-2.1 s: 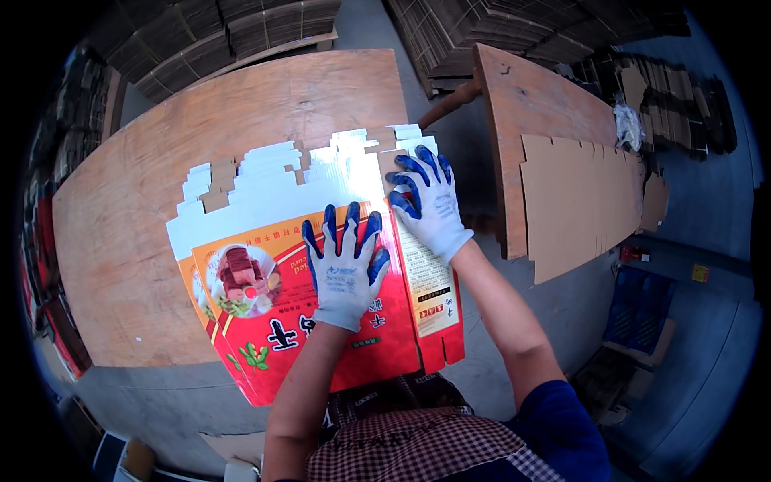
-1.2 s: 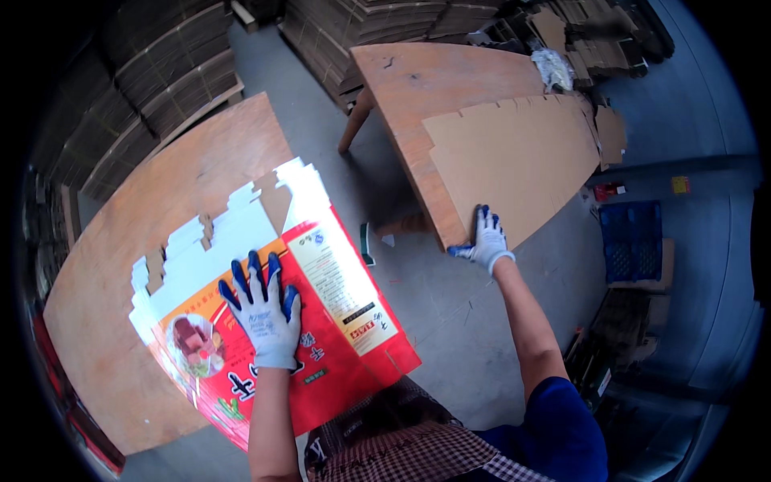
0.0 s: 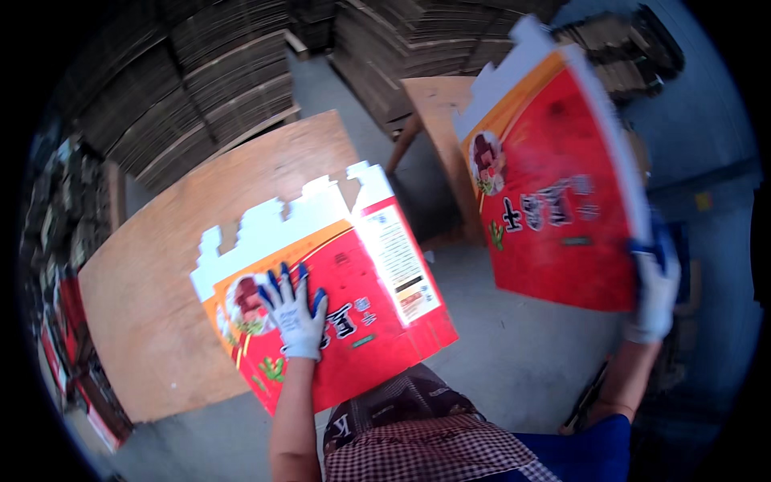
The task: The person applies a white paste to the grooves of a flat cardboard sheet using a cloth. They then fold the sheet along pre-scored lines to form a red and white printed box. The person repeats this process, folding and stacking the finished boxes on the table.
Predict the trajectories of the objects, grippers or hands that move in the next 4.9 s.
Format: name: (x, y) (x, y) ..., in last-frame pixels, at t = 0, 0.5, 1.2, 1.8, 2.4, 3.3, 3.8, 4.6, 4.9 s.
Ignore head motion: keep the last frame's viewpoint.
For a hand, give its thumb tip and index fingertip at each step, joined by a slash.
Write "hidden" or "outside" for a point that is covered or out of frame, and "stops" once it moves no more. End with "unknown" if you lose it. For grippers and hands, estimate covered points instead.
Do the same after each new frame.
red and white printed box sheet: (557, 187) (318, 305) (334, 284) (317, 287) (313, 289) (337, 283) (337, 283) hidden hidden
red and white printed box sheet: hidden (553, 177) (553, 177) (553, 177) (553, 177) (550, 171) (415, 237) (326, 290) (322, 286)
left hand: (319, 297)/(299, 272) (222, 310)/(249, 281) (364, 271)/(342, 243) (365, 275)/(344, 248) (361, 274)/(342, 249) (350, 277)/(331, 247) (283, 280)/(300, 264) (355, 270)/(332, 233) (361, 273)/(338, 238)
right hand: (636, 246)/(639, 213) (455, 310)/(456, 275) (483, 249)/(481, 247) (362, 218)/(357, 204) (365, 245)/(364, 220) (537, 230)/(534, 205) (609, 277)/(612, 230) (424, 325)/(428, 289) (472, 244)/(460, 239)

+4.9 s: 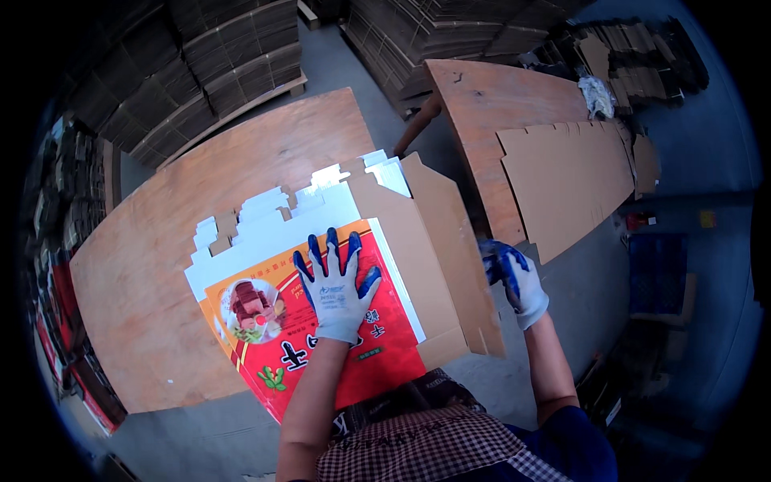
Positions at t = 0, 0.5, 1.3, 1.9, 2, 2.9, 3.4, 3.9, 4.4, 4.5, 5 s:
red and white printed box sheet: (331, 289) (330, 290) (323, 290) (351, 282) (351, 282) (351, 282) hidden hidden hidden hidden hidden
red and white printed box sheet: (566, 181) (566, 181) (566, 181) (575, 181) (578, 187) (381, 282) (339, 307) (337, 295) (328, 294) stops
left hand: (374, 276)/(352, 237) (375, 271)/(357, 234) (369, 270)/(354, 235) (354, 268)/(337, 238) (350, 268)/(335, 238) (254, 314)/(268, 294) (271, 290)/(242, 266) unknown
right hand: (494, 257)/(482, 249) (378, 217)/(374, 203) (385, 241)/(378, 213) (519, 257)/(538, 223) (525, 248)/(538, 221) (580, 309)/(584, 261) (424, 340)/(431, 306) (503, 245)/(485, 243) (377, 214)/(369, 191) (376, 217)/(369, 195) (375, 239)/(373, 213)

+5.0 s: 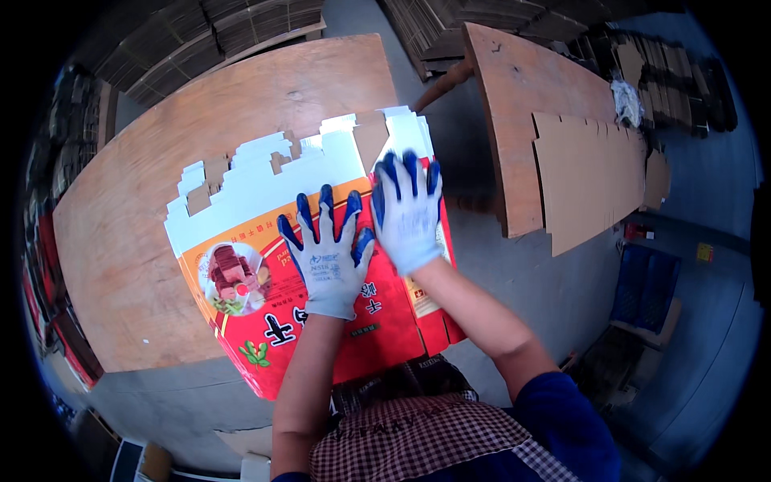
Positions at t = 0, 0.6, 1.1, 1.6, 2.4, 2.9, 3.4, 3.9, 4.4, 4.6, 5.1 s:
stack of folded red printed boxes: (189, 286) (189, 286) (189, 286) (189, 286) hidden hidden hidden hidden (315, 256) (316, 251) (307, 249)
red and white printed box sheet: (313, 259) (334, 251) (334, 251) (334, 251) hidden hidden hidden hidden hidden hidden hidden
red and white printed box sheet: (588, 175) (593, 173) (622, 189) (372, 246) (340, 257) (331, 257) (329, 257) (329, 260) (322, 256) (321, 250) (312, 247)
left hand: (366, 238)/(353, 199) (344, 237)/(336, 198) (345, 239)/(337, 209) (236, 286)/(239, 258) (392, 243)/(374, 201) (392, 248)/(374, 208) (392, 248)/(374, 212) (375, 242)/(367, 205) (204, 298)/(204, 286) (219, 296)/(216, 287) (214, 289)/(217, 283)
right hand: (379, 203)/(380, 174) (528, 241)/(553, 206) (588, 250)/(607, 217) (575, 333)/(596, 273) (516, 250)/(522, 233) (443, 166)/(443, 137) (399, 171)/(393, 147) (406, 241)/(413, 210) (424, 239)/(439, 213) (427, 235)/(428, 216) (414, 236)/(412, 224)

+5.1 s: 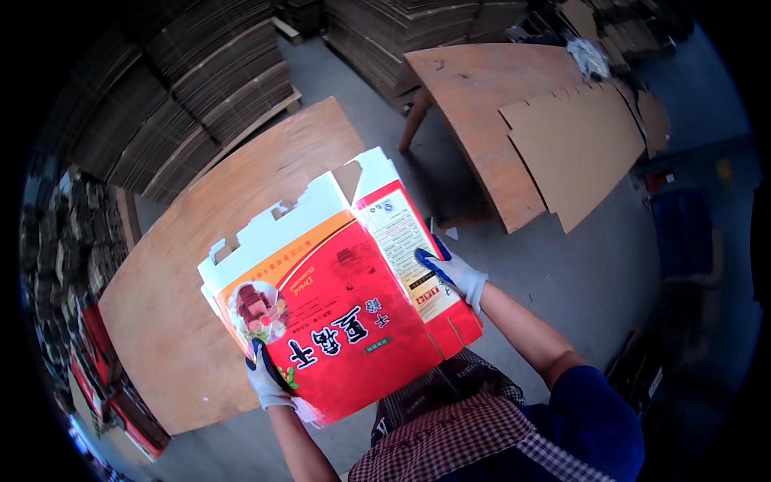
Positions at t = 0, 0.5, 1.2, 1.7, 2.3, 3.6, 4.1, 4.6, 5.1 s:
stack of folded red printed boxes: (335, 295) (338, 279) (341, 272) (341, 272) (341, 272) hidden hidden hidden hidden
red and white printed box sheet: (337, 293) (337, 279) (341, 272) (341, 272) hidden hidden hidden hidden hidden
red and white printed box sheet: (575, 145) (575, 145) (597, 160) (612, 175) (349, 308) (339, 292) (344, 293) stops
left hand: (258, 343)/(261, 339) (257, 331)/(237, 332) (322, 317)/(289, 296) (331, 303)/(302, 282) (260, 348)/(241, 312) (390, 286)/(364, 257) (393, 287)/(368, 259) (382, 281)/(358, 251) (335, 193)/(326, 162)
right hand: (417, 259)/(418, 249) (421, 241)/(427, 225) (552, 237)/(560, 212) (698, 266)/(696, 236) (463, 309)/(473, 261) (390, 200)/(375, 173) (371, 201)/(364, 180) (369, 198)/(360, 180) (367, 191)/(353, 179)

